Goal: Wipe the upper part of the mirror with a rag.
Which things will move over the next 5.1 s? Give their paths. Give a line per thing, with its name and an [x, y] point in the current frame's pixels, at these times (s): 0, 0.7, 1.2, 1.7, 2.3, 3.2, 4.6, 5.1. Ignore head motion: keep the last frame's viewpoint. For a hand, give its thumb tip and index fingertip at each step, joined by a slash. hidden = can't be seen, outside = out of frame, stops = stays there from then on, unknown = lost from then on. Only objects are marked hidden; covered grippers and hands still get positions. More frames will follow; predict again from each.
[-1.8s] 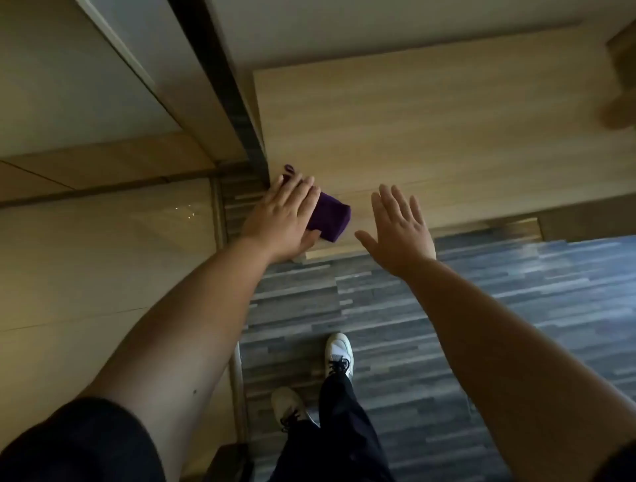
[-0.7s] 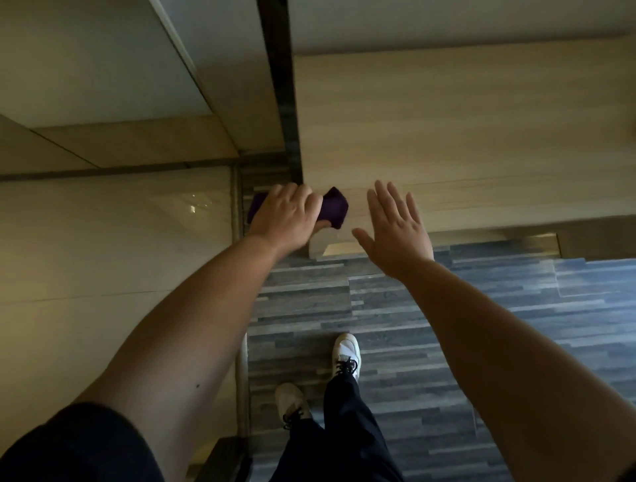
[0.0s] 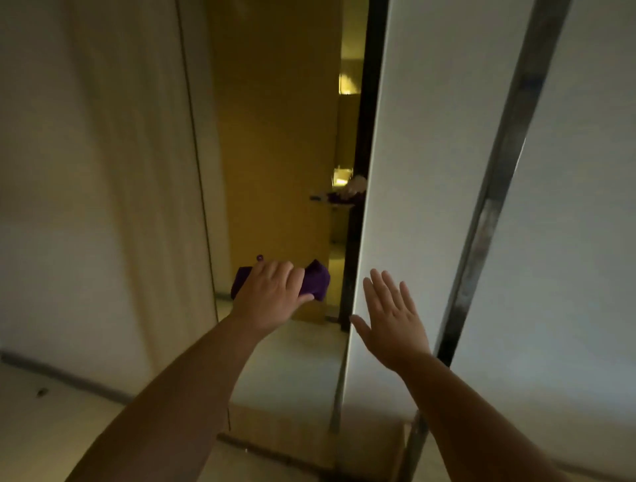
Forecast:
purple rag: [281, 281] [224, 109] [200, 68] [194, 39] outside [211, 126] [250, 111] [249, 97]
left hand: [310, 291]/[289, 277] [253, 119]/[231, 101] [219, 73]/[204, 60] [214, 39]/[199, 25] outside [228, 134]/[226, 114] [268, 121]/[264, 93] [265, 101]/[263, 82]
right hand: [352, 311]/[369, 276] [299, 124]/[313, 104] [264, 80]/[279, 50] [267, 49]/[282, 16] [267, 45]/[284, 11] [266, 41]/[282, 12] [298, 47]/[315, 19] [330, 51]/[355, 24]

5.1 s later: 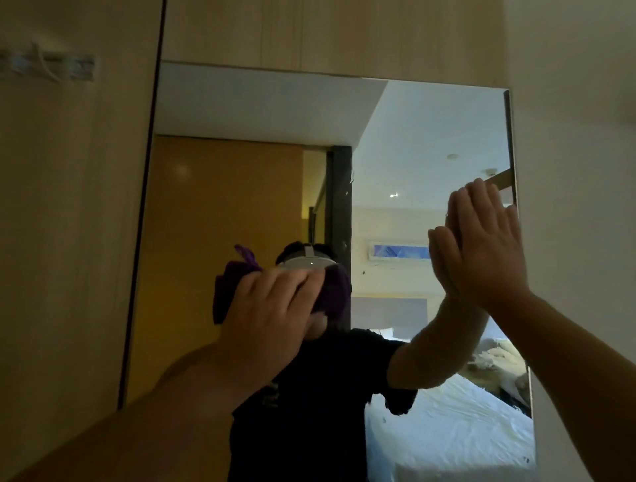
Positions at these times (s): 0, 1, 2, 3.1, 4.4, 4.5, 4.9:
purple rag: [282, 295] [355, 333] [447, 99] [451, 361] [310, 246] [330, 201] [394, 110]
left hand: [318, 302]/[312, 267] [393, 345]/[381, 299] [486, 101]/[477, 69] [473, 368]/[480, 337] [340, 260]/[337, 218] [363, 214]/[358, 174] [433, 110]/[424, 79]
right hand: [443, 224]/[464, 191] [448, 223]/[463, 190] [525, 230]/[530, 201] [558, 262]/[549, 235] [448, 361]/[458, 319] [463, 355]/[470, 318] [461, 357]/[465, 316]

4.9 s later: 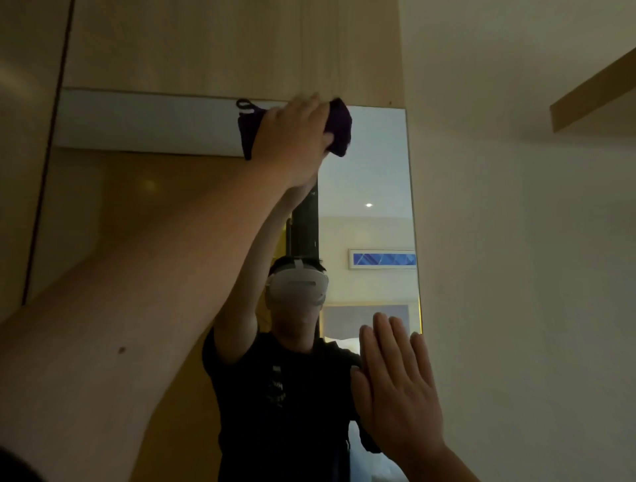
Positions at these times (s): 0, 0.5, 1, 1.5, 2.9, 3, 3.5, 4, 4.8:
purple rag: [295, 129] [282, 380] [87, 444] outside outside outside [173, 286] outside [190, 460]
left hand: [328, 129]/[322, 100] [311, 407]/[319, 357] [129, 457]/[135, 406] [11, 447]/outside outside outside [194, 302]/[199, 267] outside [223, 468]/[219, 424]
right hand: [358, 365]/[367, 324] [371, 360]/[373, 325] [246, 426]/[266, 362] [153, 479]/[177, 413] outside/[219, 422] [234, 473]/[262, 413] [250, 471]/[288, 409] [293, 476]/[313, 418] outside/[350, 425]

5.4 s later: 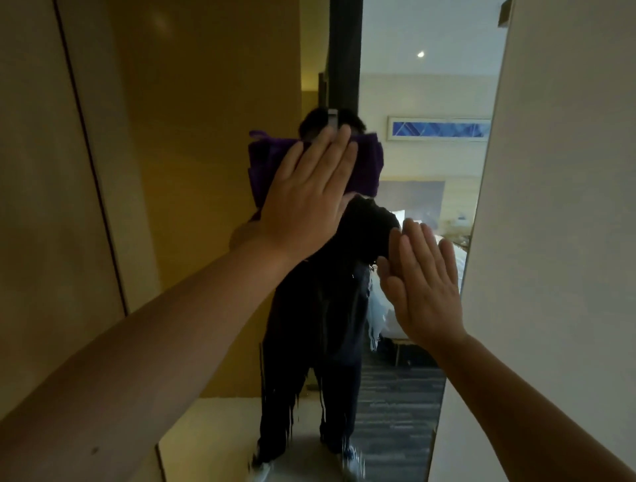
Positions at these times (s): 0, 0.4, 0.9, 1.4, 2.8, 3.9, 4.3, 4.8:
purple rag: [315, 171] [319, 336] [332, 252] [386, 213] [417, 271] [241, 393] [173, 377] [181, 403]
left hand: [349, 187]/[347, 140] [335, 349]/[352, 322] [357, 263]/[361, 227] [417, 231]/[418, 187] [449, 286]/[450, 250] [257, 396]/[274, 372] [200, 385]/[199, 358] [206, 402]/[198, 384]
right hand: [393, 269]/[403, 229] [412, 263]/[423, 227] [444, 262]/[451, 224] [492, 251]/[506, 216] [476, 267]/[494, 231] [362, 330]/[375, 288] [300, 369]/[310, 327] [282, 406]/[299, 376]

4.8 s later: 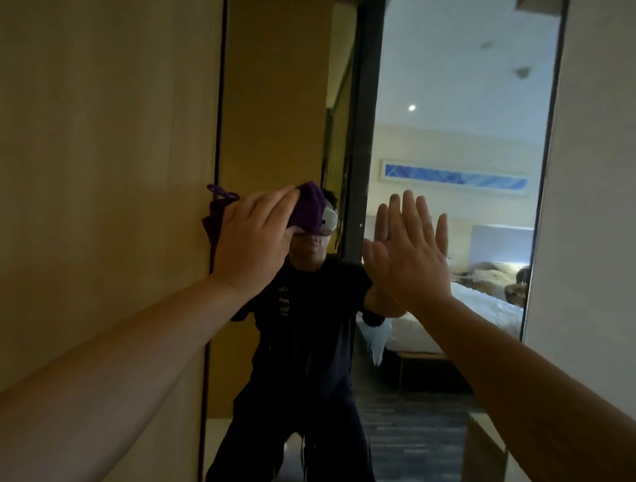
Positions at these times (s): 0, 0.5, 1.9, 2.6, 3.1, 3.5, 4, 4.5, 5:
purple rag: [265, 216] [276, 133] [306, 138] [324, 258] [324, 307] [392, 130] [378, 272] [375, 327] [434, 140]
left hand: [292, 222]/[290, 190] [304, 136]/[303, 104] [334, 140]/[332, 108] [352, 275]/[352, 238] [345, 309]/[353, 284] [422, 134]/[422, 103] [405, 290]/[407, 254] [387, 336]/[401, 309] [468, 145]/[463, 113]
right hand: [373, 239]/[395, 200] [380, 237]/[399, 202] [426, 227]/[449, 191] [428, 221]/[450, 186] [435, 233]/[460, 196] [441, 232]/[458, 196] [482, 241]/[488, 211] [489, 260]/[501, 231] [482, 259]/[498, 229]

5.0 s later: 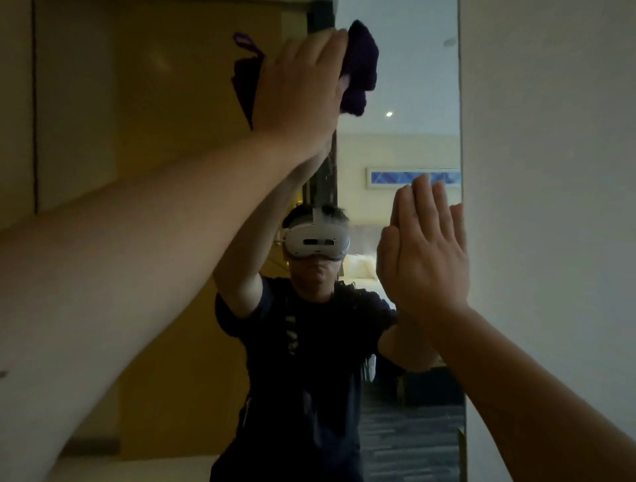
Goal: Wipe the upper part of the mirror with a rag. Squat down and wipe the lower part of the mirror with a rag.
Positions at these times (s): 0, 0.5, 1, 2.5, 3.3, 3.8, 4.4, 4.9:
purple rag: [305, 78] [312, 295] [321, 336] [361, 381] [24, 370] [103, 403] outside [198, 272]
left hand: [342, 74]/[335, 39] [348, 314]/[343, 268] [355, 346]/[355, 306] [373, 387]/[399, 353] [61, 374]/[77, 320] [143, 421]/[138, 372] outside [225, 285]/[224, 243]
right hand: [393, 224]/[410, 184] [423, 227]/[415, 193] [488, 209]/[498, 179] [490, 227]/[478, 209] [214, 438]/[231, 380] [224, 426]/[239, 377] [259, 413]/[270, 356] [291, 402]/[309, 353]

